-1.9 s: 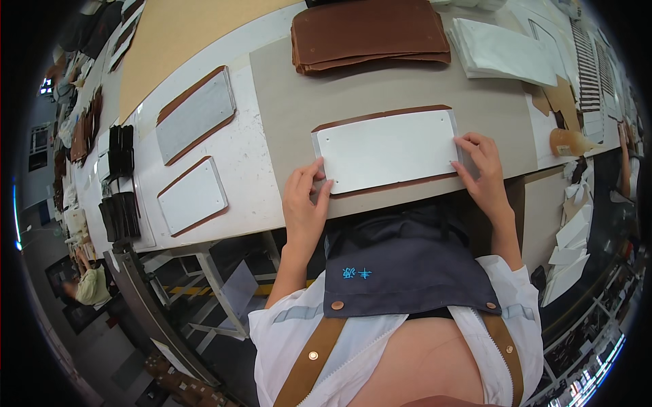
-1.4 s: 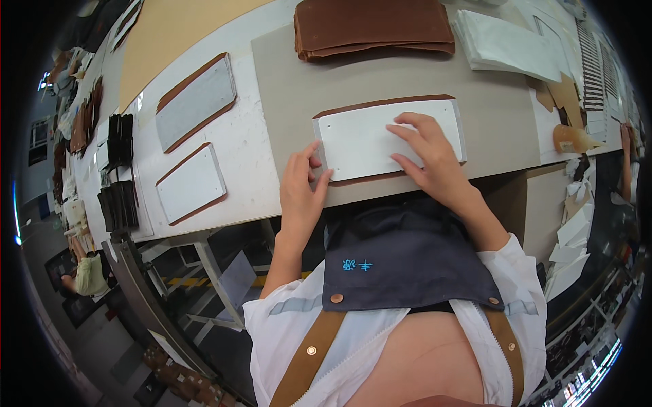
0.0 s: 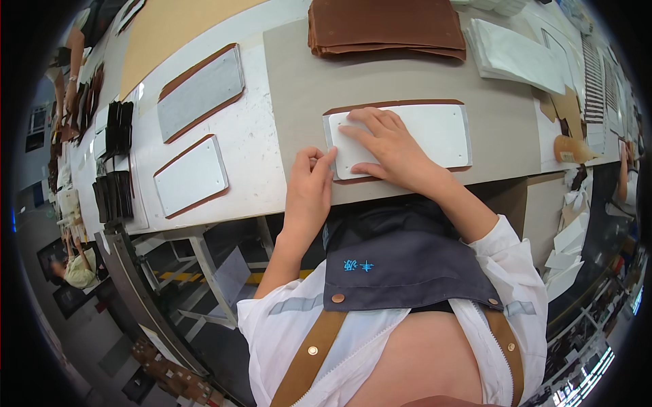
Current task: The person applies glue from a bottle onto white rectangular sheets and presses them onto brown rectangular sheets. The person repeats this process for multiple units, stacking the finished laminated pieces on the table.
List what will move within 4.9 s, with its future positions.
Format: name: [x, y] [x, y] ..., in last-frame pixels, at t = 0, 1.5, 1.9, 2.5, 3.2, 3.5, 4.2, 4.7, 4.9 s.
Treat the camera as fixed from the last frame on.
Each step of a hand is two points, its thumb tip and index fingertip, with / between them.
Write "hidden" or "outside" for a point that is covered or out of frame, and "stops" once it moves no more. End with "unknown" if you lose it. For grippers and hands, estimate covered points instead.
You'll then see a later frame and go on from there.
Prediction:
left hand: [328, 176]/[334, 152] [432, 153]/[439, 118] [446, 152]/[451, 117] [444, 133]/[439, 97] [379, 148]/[370, 110] [369, 152]/[364, 113] [361, 168]/[346, 132] [355, 192]/[343, 156] [356, 199]/[336, 160]
right hand: [357, 167]/[347, 129] [487, 131]/[485, 114] [488, 138]/[489, 127] [490, 137]/[492, 122] [403, 149]/[417, 108] [406, 150]/[424, 109] [415, 161]/[440, 112] [421, 175]/[430, 130] [416, 188]/[428, 137]

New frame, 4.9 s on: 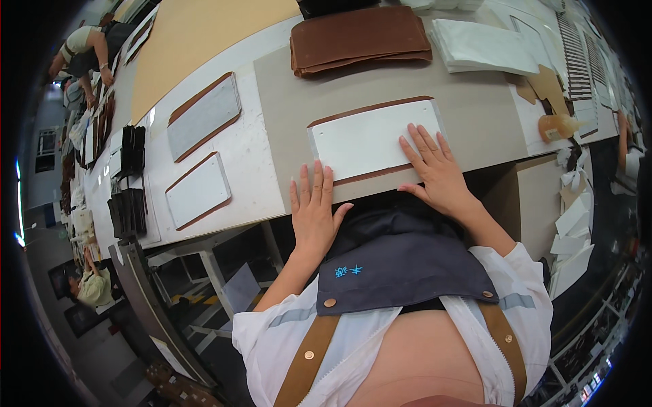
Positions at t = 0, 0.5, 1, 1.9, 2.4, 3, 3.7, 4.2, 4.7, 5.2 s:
brown leather panel with white sheet backing: [375, 140] [375, 140] [371, 134] [372, 141] [376, 142] [373, 142] [372, 140] [379, 173] [379, 161] [344, 167]
left hand: [347, 203]/[325, 168] [301, 148]/[302, 136] [311, 144]/[313, 140] [295, 142]/[303, 145] [306, 146]/[307, 153] [303, 146]/[304, 153] [298, 144]/[300, 154] [306, 185]/[311, 181] [302, 175]/[298, 172] [280, 174]/[278, 179]
right hand: [401, 187]/[406, 137] [416, 177]/[429, 128] [441, 128]/[441, 116] [450, 125]/[445, 128] [447, 124]/[446, 127] [450, 123]/[447, 127] [448, 125]/[448, 128] [450, 181]/[449, 176] [452, 161]/[456, 153] [403, 139]/[414, 137]

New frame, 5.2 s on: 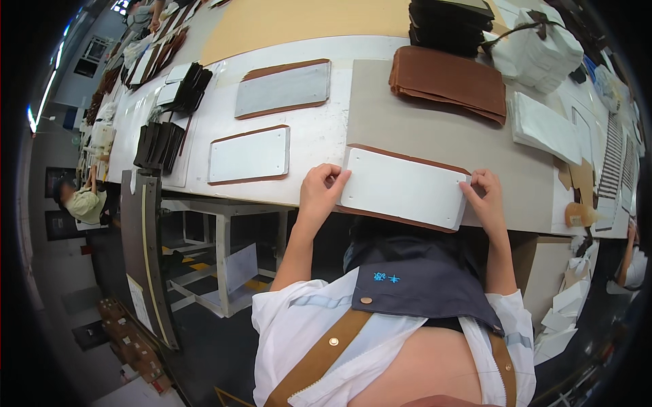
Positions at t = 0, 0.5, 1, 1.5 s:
brown leather panel with white sheet backing: [403, 188] [252, 153] stops
left hand: [342, 173]/[336, 176] [206, 157]/[208, 163] [201, 160]/[199, 158] [294, 142]/[315, 126]
right hand: [461, 183]/[469, 184] [294, 131]/[307, 132] [334, 134]/[328, 113] [374, 158]/[368, 105]

